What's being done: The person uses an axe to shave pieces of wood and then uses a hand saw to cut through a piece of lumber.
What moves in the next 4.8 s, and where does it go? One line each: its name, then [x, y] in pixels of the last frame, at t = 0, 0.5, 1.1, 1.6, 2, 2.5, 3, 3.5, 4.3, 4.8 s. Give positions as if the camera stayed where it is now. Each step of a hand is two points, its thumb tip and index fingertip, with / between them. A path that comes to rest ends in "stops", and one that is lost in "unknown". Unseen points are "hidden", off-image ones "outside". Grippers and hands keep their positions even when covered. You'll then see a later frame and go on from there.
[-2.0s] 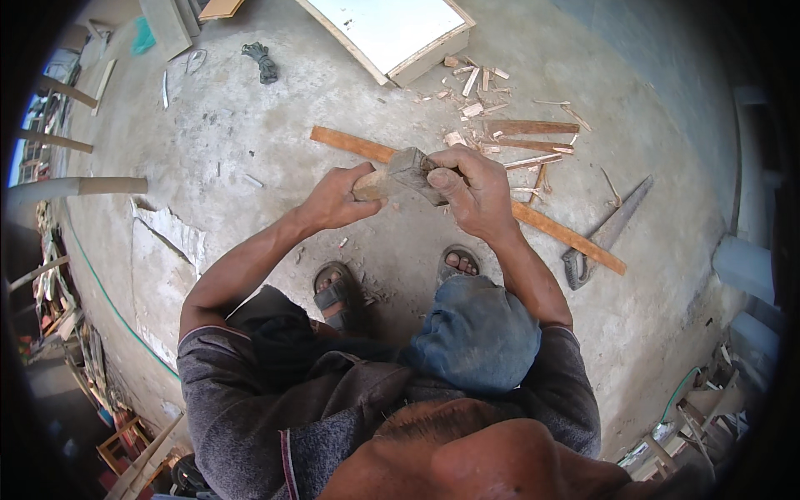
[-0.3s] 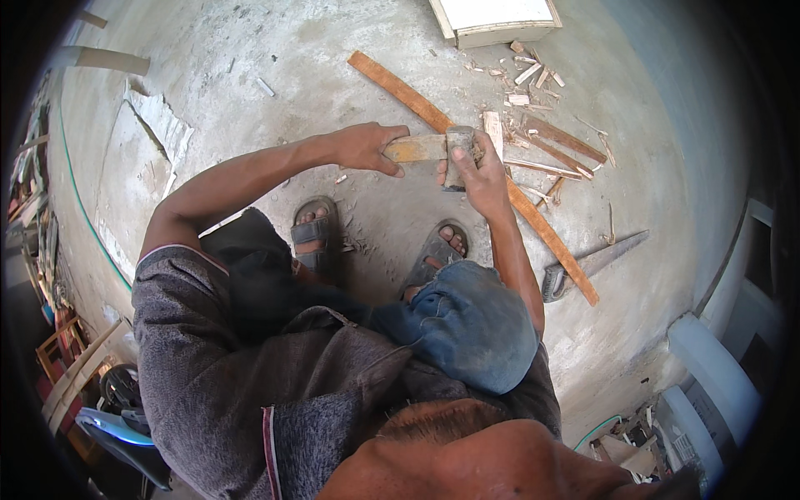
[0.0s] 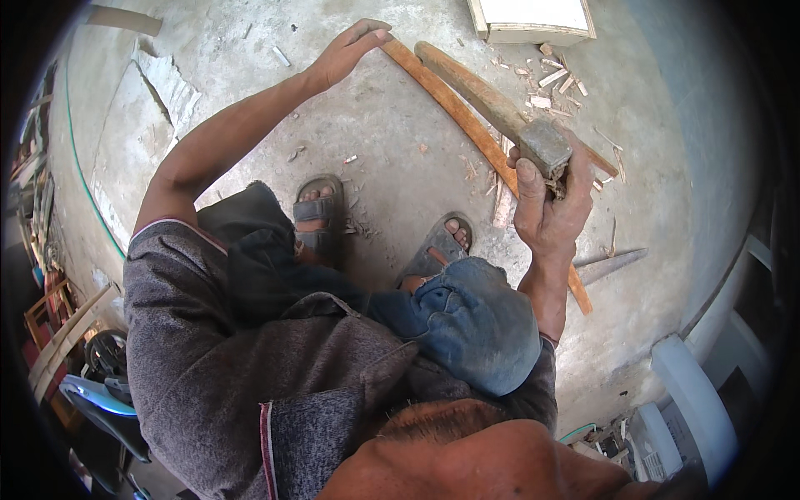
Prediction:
wooden axe handle: [478, 94] [418, 159] [410, 158] [391, 154] [374, 134] [373, 140] [387, 161] [411, 168] [404, 156] [447, 164]
metal axe head: [545, 150] [465, 172] [471, 175] [444, 150] [415, 126] [417, 122] [435, 136] [465, 150] [455, 137] [485, 128]
long brown wooden plank: [500, 159] [500, 159] [500, 159] [500, 159] [503, 164] [508, 163] [548, 119] stops
left hand: [388, 47]/[390, 30] [395, 185]/[409, 165] [409, 179]/[404, 173] [409, 161]/[398, 164] [392, 143]/[387, 145] [379, 160]/[374, 142] [397, 173]/[390, 164] [414, 190]/[415, 168] [410, 176]/[410, 156] [431, 200]/[440, 163]
right hand: [500, 156]/[526, 119] [471, 158]/[466, 144] [467, 166]/[460, 165] [462, 164]/[469, 152] [504, 184]/[522, 158] [519, 194]/[530, 171] [522, 165]/[534, 147] [481, 174]/[485, 164] [463, 178]/[454, 177] [439, 171]/[429, 155]

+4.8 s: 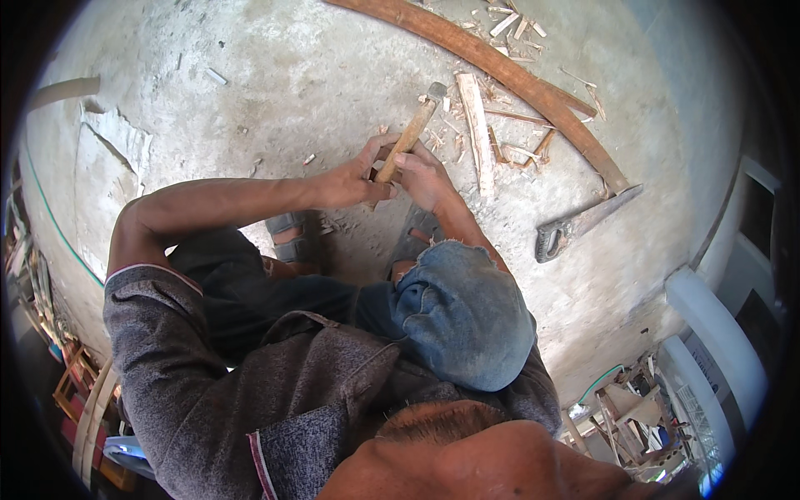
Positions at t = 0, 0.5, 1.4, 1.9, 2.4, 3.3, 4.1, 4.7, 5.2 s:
wooden axe handle: [405, 141] [359, 113] [335, 43] [297, 54] [317, 45] [316, 40] [271, 32] [267, 21] [278, 23]
metal axe head: [436, 94] [396, 78] [363, 66] [353, 50] [361, 51] hidden [328, 51] [327, 41] [343, 48]
long brown wooden plank: [506, 69] [506, 69] [391, 64] [411, 54] [402, 74] [383, 86] [462, 29] [549, 25] [483, 35]
left hand: [394, 185]/[397, 142] [372, 133]/[370, 135] [349, 53]/[329, 30] [291, 62]/[275, 45] [312, 54]/[294, 43] [341, 43]/[336, 44] outside/[289, 17] outside/[279, 3] outside
right hand: [397, 151]/[385, 136] [519, 104]/[544, 77] [442, 195]/[449, 167] [449, 148]/[460, 110] [437, 118]/[448, 99] [418, 130]/[424, 119] [488, 109]/[488, 80] [545, 107]/[524, 77] [504, 111]/[502, 82]

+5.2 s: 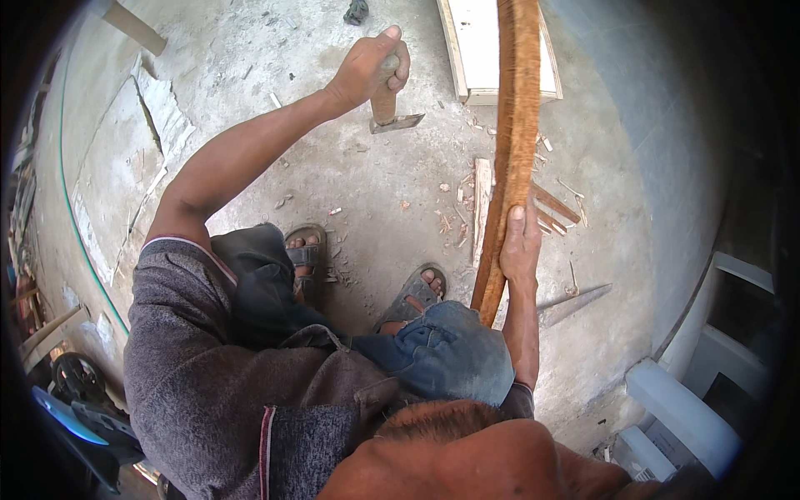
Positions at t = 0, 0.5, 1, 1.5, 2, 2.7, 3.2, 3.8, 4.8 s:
wooden axe handle: [384, 90] [381, 93] [396, 109] [396, 107] [399, 78] [382, 75] [393, 142] [420, 202] [435, 125]
metal axe head: [396, 124] [394, 129] [398, 139] [387, 133] [410, 113] [326, 166] [326, 166] [335, 171] [448, 242]
long brown wooden plank: [516, 150] [462, 154] [449, 164] [444, 164] [490, 155] [584, 222] [565, 253] [579, 258] [579, 258]
left hand: [397, 28]/[401, 75] [399, 31]/[401, 80] [418, 41]/[415, 89] [418, 37]/[413, 89] [394, 10]/[404, 62] outside/[322, 7] [360, 64]/[371, 82] [325, 175]/[333, 149] [418, 239]/[421, 235]
right hand: [517, 210]/[517, 187] [482, 208]/[488, 189] [473, 217]/[479, 199] [466, 222]/[473, 208] [505, 229]/[501, 206] [545, 281]/[557, 277] [519, 297]/[539, 294] [436, 214]/[433, 218] [425, 248]/[424, 231]

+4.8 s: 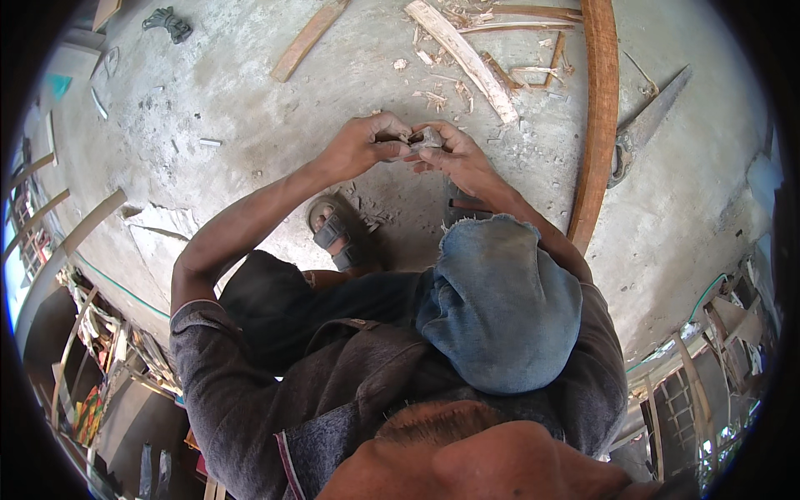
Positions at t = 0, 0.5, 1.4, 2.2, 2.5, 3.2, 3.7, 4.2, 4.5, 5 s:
metal axe head: [424, 141] [414, 149] [536, 174] [570, 71] [531, 55] [501, 27] [506, 102] [491, 77] [455, 74] [505, 106]
short pale hewn wood piece: [466, 56] [466, 56] [466, 56] [486, 47] [484, 55] [474, 41] [418, 69] [416, 142] [404, 150] [377, 127]
small dark wood sliver: hidden [391, 152] [324, 82] stops
left hand: [403, 150]/[405, 141] [389, 160]/[387, 145] [467, 93]/[495, 85] [485, 63]/[504, 17] [478, 63]/[498, 34] [487, 53]/[483, 15] [456, 29]/[423, 20] [437, 85]/[445, 107] [435, 101]/[435, 118] [387, 132]/[388, 118]
right hand: [420, 151]/[413, 129] [411, 163]/[408, 137] [529, 158]/[535, 148] [555, 74]/[573, 23] [523, 74]/[530, 20] [505, 47]/outside [499, 97]/[511, 71] [490, 64]/[500, 49] [434, 72]/[437, 62] [488, 95]/[490, 98]

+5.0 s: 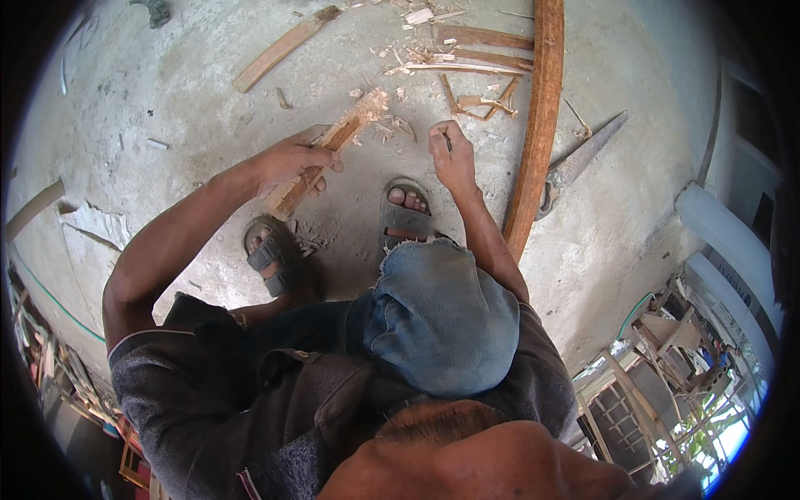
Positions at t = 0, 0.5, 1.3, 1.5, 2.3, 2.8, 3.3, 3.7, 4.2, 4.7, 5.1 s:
metal axe head: [446, 142] [454, 157] [426, 101] [417, 83] [453, 196] stops
short pale hewn wood piece: [330, 150] [365, 141] [361, 134] [367, 138] [364, 123] outside outside outside outside outside outside
hand saw: [576, 162] [576, 162] [576, 162] [576, 162] [576, 162] [576, 161] [605, 175] [547, 24] outside outside outside
left hand: [338, 156]/[337, 144] [377, 145]/[375, 133] [378, 128]/[373, 134] [386, 121]/[381, 129] [368, 138]/[366, 110] outside outside outside outside outside outside
right hand: [433, 131]/[434, 134] [460, 138]/[449, 147] [481, 77]/[450, 87] [426, 61]/[417, 76] [542, 164]/[546, 156] [532, 198]/[541, 185] [577, 197]/[586, 200] [520, 93]/[575, 65] [435, 70]/[444, 5] [433, 14]/outside [426, 11]/outside

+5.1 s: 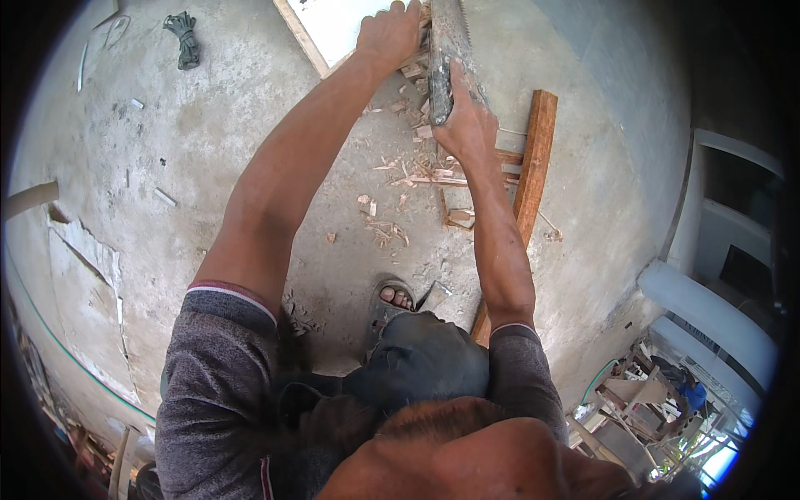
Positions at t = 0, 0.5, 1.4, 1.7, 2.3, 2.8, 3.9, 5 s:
short pale hewn wood piece: [419, 18] [423, 19] [412, 22] [369, 15] outside outside outside outside
hand saw: [450, 52] [453, 57] [465, 79] [461, 80] [463, 65] [469, 57] [472, 8] [473, 15]
left hand: [412, 27]/[409, 14] [421, 34]/[415, 11] [423, 33]/[412, 8] [406, 17]/outside outside outside outside outside
right hand: [440, 133]/[460, 75] [442, 128]/[460, 73] [445, 147]/[472, 97] [453, 166]/[469, 108] [452, 158]/[468, 98] [451, 165]/[474, 106] [477, 139]/[486, 73] [472, 156]/[495, 98]

